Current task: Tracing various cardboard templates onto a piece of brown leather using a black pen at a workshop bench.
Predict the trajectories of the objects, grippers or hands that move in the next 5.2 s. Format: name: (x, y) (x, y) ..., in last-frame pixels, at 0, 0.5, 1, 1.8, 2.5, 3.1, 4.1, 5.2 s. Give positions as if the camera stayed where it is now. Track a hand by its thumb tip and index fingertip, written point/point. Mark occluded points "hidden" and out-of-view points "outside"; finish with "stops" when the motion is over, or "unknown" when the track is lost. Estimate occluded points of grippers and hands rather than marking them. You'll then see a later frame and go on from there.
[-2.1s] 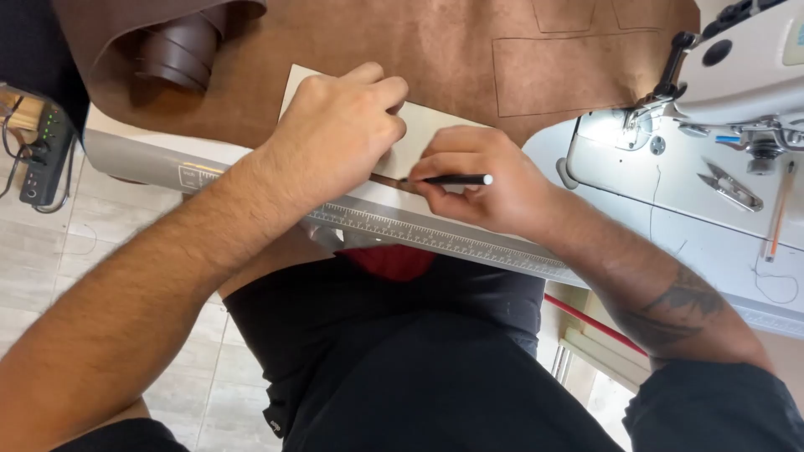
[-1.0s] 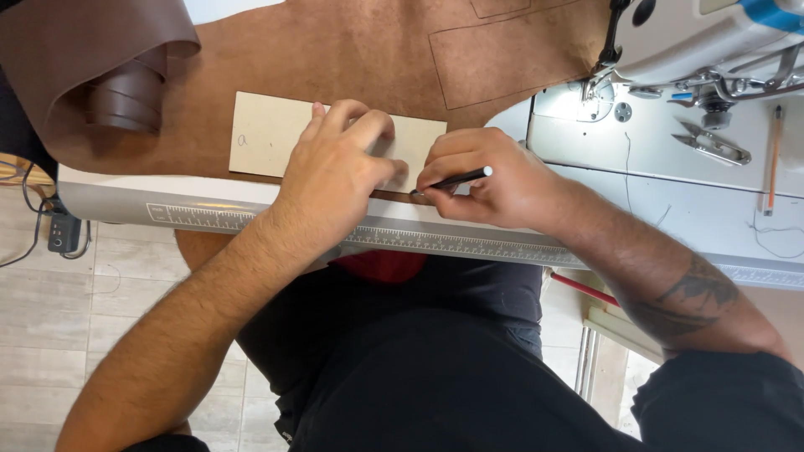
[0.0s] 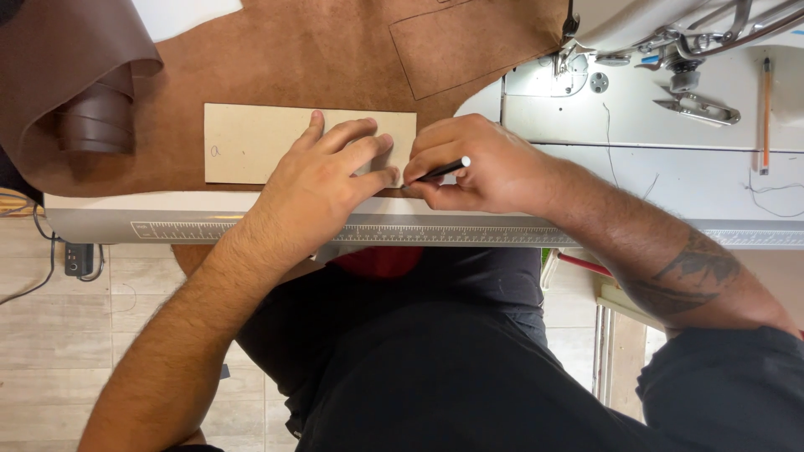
black pen with white end: (437, 173) (449, 164) (451, 155) (434, 142) (430, 74) (426, 67) (437, 81) (561, 183)
left hand: (369, 181)/(386, 176) (365, 177)/(387, 175) (367, 182)/(388, 175) (365, 182)/(388, 174) (366, 182)/(388, 174) (363, 182)/(388, 175) (359, 182)/(386, 175) (331, 197)/(348, 126)
right hand: (409, 186)/(407, 190) (426, 180)/(419, 186) (429, 171)/(415, 175) (412, 167)/(416, 170) (419, 102)/(418, 102) (418, 97)/(415, 97) (418, 102)/(435, 109) (537, 173)/(527, 161)

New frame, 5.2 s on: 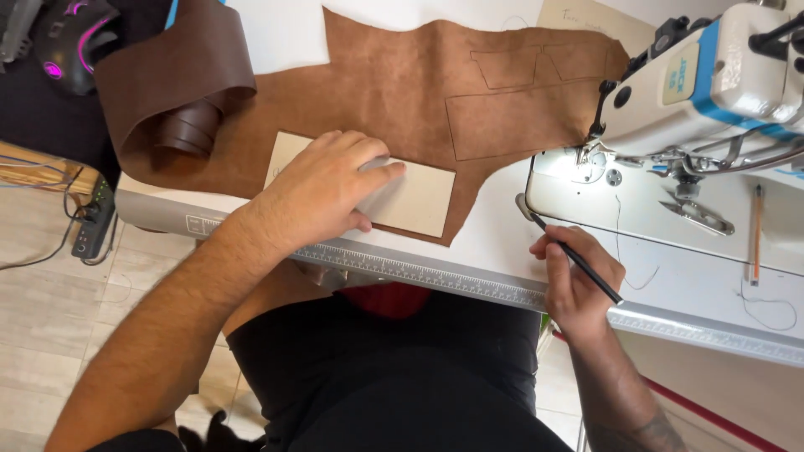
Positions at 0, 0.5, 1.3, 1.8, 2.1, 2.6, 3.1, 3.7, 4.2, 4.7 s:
long cardboard template marked "a": (359, 185) (338, 111) outside stops
small narrow cardboard template: hidden hidden outside outside outside outside outside (502, 22) stops

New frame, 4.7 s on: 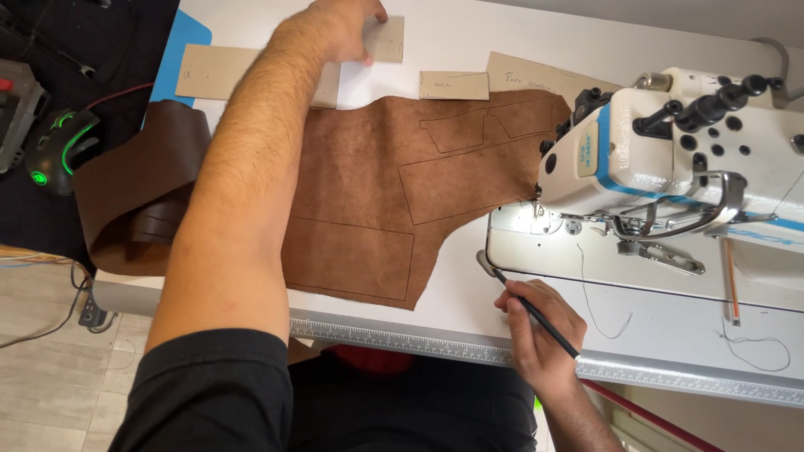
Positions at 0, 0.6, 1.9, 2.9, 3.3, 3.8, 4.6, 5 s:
black pen with white end: (538, 315) (531, 313) (506, 321) (445, 221) (443, 217) (442, 216) (450, 190) (447, 190)
squarish cardboard template: (373, 39) outside (374, 139) (369, 135) (370, 135) (373, 139) (375, 146) (375, 148)
left hand: (367, 64)/(383, 19) (379, 16)/outside (388, 164)/(382, 106) (385, 169)/(368, 126) (383, 170)/(376, 134) (386, 175)/(385, 149) (390, 168)/(399, 162) (383, 165)/(399, 161)
right hand: (515, 298)/(509, 286) (511, 296)/(509, 283) (487, 304)/(482, 295) (433, 219)/(423, 203) (429, 217)/(417, 198) (427, 215)/(417, 197) (434, 173)/(435, 169) (434, 176)/(429, 175)

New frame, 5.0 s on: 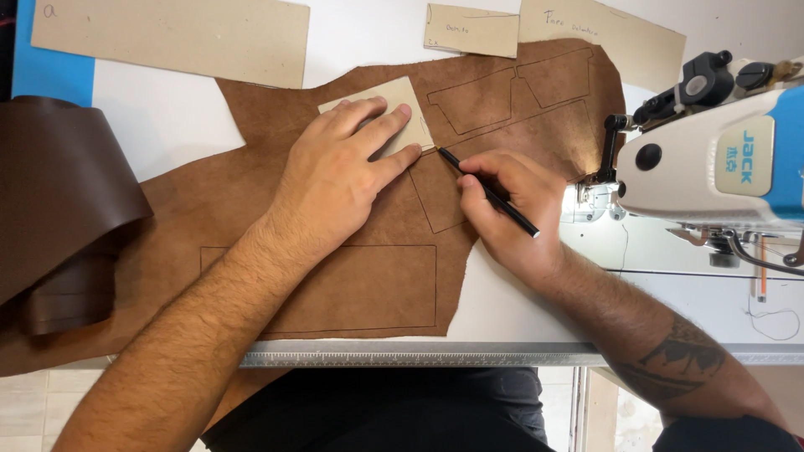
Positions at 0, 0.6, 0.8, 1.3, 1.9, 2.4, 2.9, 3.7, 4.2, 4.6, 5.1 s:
black pen with white end: (487, 192) (485, 192) (485, 194) (478, 179) (477, 187) (456, 128) (452, 118) (440, 31) (447, 39) (442, 41) (435, 44)
left hand: (397, 157)/(415, 149) (397, 158)/(416, 149) (400, 158)/(416, 149) (399, 159)/(417, 148) (399, 158)/(417, 149) (402, 158)/(420, 150) (405, 157)/(418, 146) (409, 157)/(408, 126) (433, 219)/(412, 153) stops
right hand: (469, 174)/(462, 171) (467, 174)/(460, 172) (465, 176)/(461, 173) (457, 162)/(454, 158) (456, 169)/(452, 169) (438, 112)/(432, 115) (435, 103)/(429, 110) (438, 21)/(426, 32) (440, 33)/(435, 47) (433, 36)/(432, 55) (424, 41)/(420, 56)

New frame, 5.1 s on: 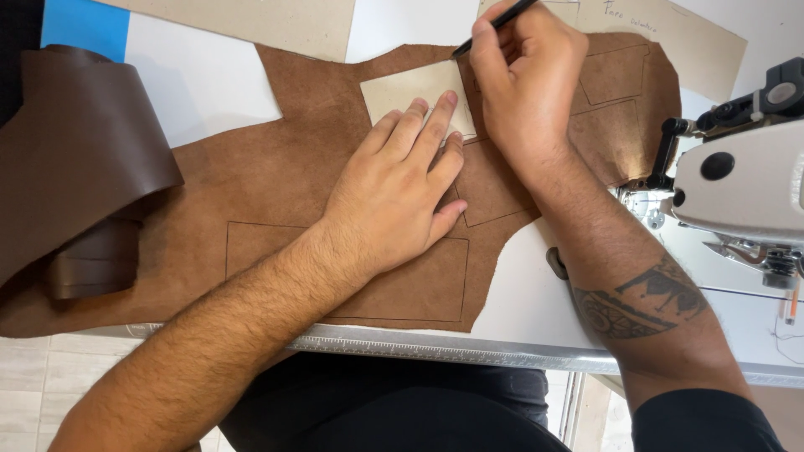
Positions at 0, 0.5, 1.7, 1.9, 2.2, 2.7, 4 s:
black pen with white end: (498, 23) (475, 33) (430, 45) (444, 30) (403, 31) (400, 36) (390, 64)
left hand: (463, 206)/(453, 139) (467, 210)/(454, 143) (473, 221)/(457, 141) stops
right hand: (486, 19)/(479, 35) (438, 40)/(434, 53) (391, 55)/(387, 60) (401, 41)/(398, 56) (377, 41)/(374, 55) (372, 50)/(372, 60) (369, 76)/(372, 90)

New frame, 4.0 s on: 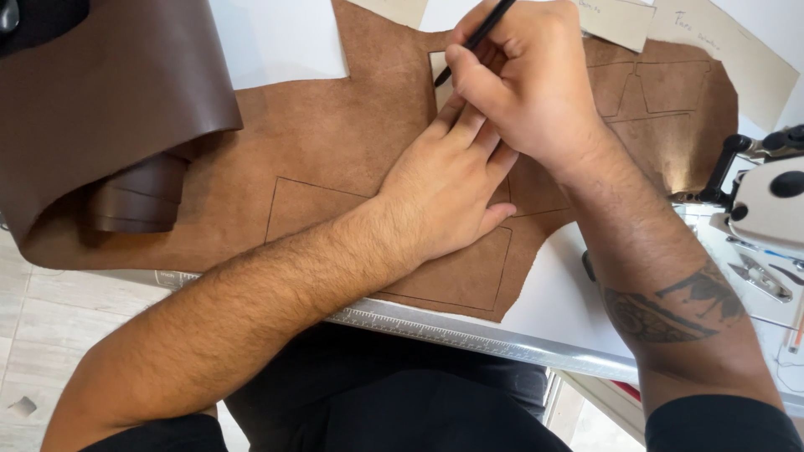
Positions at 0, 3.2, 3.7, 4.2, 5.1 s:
black pen with white end: (479, 36) hidden hidden (533, 116) (530, 132)

